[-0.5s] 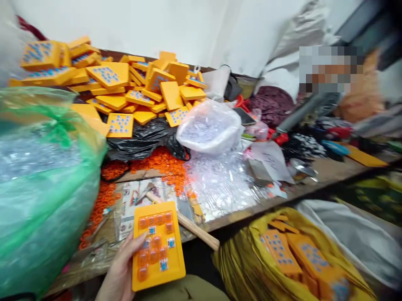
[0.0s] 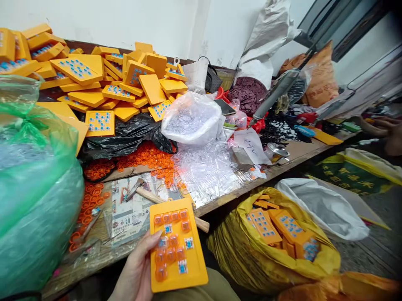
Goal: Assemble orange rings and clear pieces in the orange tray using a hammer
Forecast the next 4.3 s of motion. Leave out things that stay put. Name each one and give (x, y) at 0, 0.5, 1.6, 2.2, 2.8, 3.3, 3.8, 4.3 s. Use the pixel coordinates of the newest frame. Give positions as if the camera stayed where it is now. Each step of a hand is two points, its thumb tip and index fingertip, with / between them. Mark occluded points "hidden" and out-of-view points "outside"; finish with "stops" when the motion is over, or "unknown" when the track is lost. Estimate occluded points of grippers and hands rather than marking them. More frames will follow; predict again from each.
orange tray with orange rings: (177, 244) (159, 229) (153, 215) (151, 214) (152, 212) (148, 203) stops
left hand: (165, 233)/(165, 218) (147, 219)/(149, 213) (141, 207)/(145, 204) (140, 206)/(142, 203) (140, 204)/(142, 200) (137, 194)/(141, 190) (139, 191)/(137, 187) (138, 191)/(140, 191)

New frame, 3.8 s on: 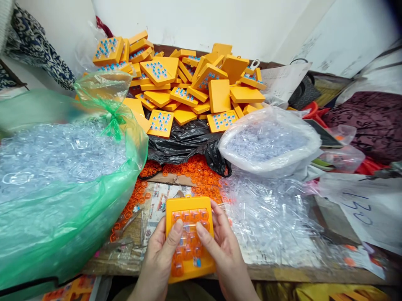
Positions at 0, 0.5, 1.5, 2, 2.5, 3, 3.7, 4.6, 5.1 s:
orange tray with orange rings: (190, 237) (186, 234) (183, 224) (188, 220) (185, 219) (182, 218) (171, 215) (176, 242) (179, 228)
clear plastic strip: (190, 227) (183, 220) (180, 208) (184, 206) (181, 204) (178, 203) (167, 202) (172, 209) (175, 213)
left hand: (185, 221)/(179, 205) (181, 213)/(179, 207) (189, 234)/(177, 214) (193, 228)/(184, 205) unknown
right hand: (201, 223)/(207, 201) (213, 191)/(218, 174) (309, 202)/(304, 201) (235, 243)/(225, 239) unknown

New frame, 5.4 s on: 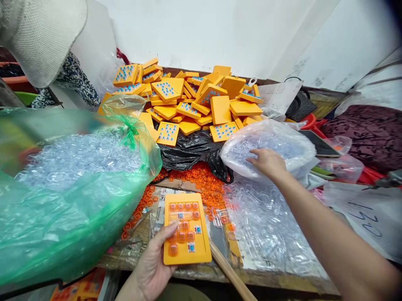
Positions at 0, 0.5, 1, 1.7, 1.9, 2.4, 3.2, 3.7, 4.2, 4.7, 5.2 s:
orange tray with orange rings: (186, 228) (183, 229) (183, 220) (180, 221) (180, 222) (180, 221) (184, 223) (184, 233) (167, 226) (176, 217) (178, 211)
clear plastic strip: (182, 216) (180, 218) (181, 214) (178, 216) (178, 215) (180, 218) hidden hidden (164, 215) (172, 206) (175, 205)
clear plastic strip: hidden (259, 146) (190, 225) (187, 226) (186, 226) (184, 228) (187, 233) (186, 241) (166, 225) (175, 215) (178, 214)
clear plastic strip: hidden hidden hidden hidden hidden hidden hidden hidden (231, 190) (228, 191) (186, 226)
left hand: (178, 224)/(179, 218) (177, 220)/(179, 215) (191, 229)/(184, 215) (192, 228)/(182, 215) (189, 227)/(177, 211) (192, 233)/(181, 221) (193, 238)/(181, 223) (190, 246)/(179, 233) (170, 225)/(165, 218) (174, 219)/(172, 208) (191, 229)/(183, 208)
right hand: (248, 154)/(251, 152) (256, 144)/(258, 140) (194, 231)/(194, 222) (198, 228)/(199, 218) (195, 236)/(197, 223) (198, 232)/(198, 226) (200, 232)/(207, 228) (193, 237)/(190, 217) (234, 192)/(229, 184) (232, 194)/(234, 188) (195, 232)/(200, 228)

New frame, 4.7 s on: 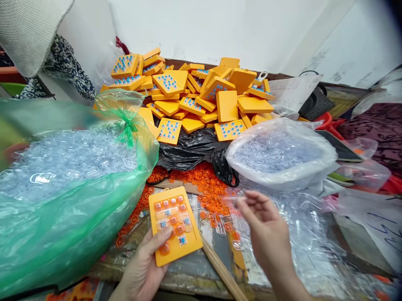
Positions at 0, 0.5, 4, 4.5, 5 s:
clear plastic strip: (234, 198) (184, 238) hidden hidden hidden
left hand: (172, 228)/(170, 214) (191, 245)/(182, 217) unknown
right hand: (238, 202)/(241, 194) (194, 245)/(201, 240) unknown

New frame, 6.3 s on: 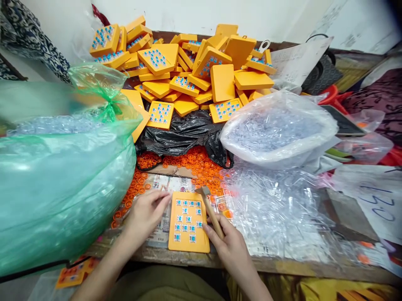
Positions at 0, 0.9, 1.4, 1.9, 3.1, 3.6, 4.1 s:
wooden-handled hammer: (213, 217) (231, 230) (227, 235) (202, 224) hidden (227, 222) (210, 222)
small orange ring: hidden hidden (165, 197) (176, 198) (177, 203) (177, 203) hidden
small orange ring: hidden hidden hidden hidden (184, 170) (183, 183) (181, 199)
left hand: (171, 197)/(174, 199) (169, 168)/(173, 168) (162, 199)/(165, 196) (177, 203)/(181, 184) (187, 170)/(188, 172) (184, 172)/(189, 169) (181, 203)/(185, 183)
right hand: (204, 224)/(203, 221) (219, 234)/(220, 227) (219, 245)/(216, 231) (204, 232)/(199, 208) unknown

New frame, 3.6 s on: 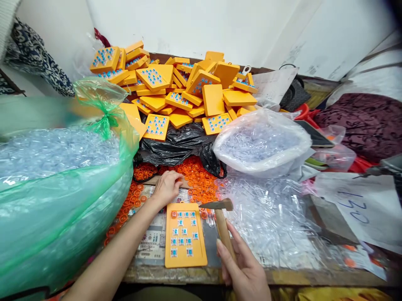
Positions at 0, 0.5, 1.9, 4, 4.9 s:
wooden-handled hammer: (224, 234) (208, 235) (219, 244) hidden (220, 239)
small orange ring: (179, 195) (178, 212) hidden hidden hidden
left hand: (180, 183)/(185, 180) (178, 216)/(181, 195) (190, 218)/(193, 212) (196, 212)/(199, 213) (191, 217)/(194, 198)
right hand: (222, 243)/(225, 223) (210, 247)/(205, 223) (217, 253)/(215, 228) unknown

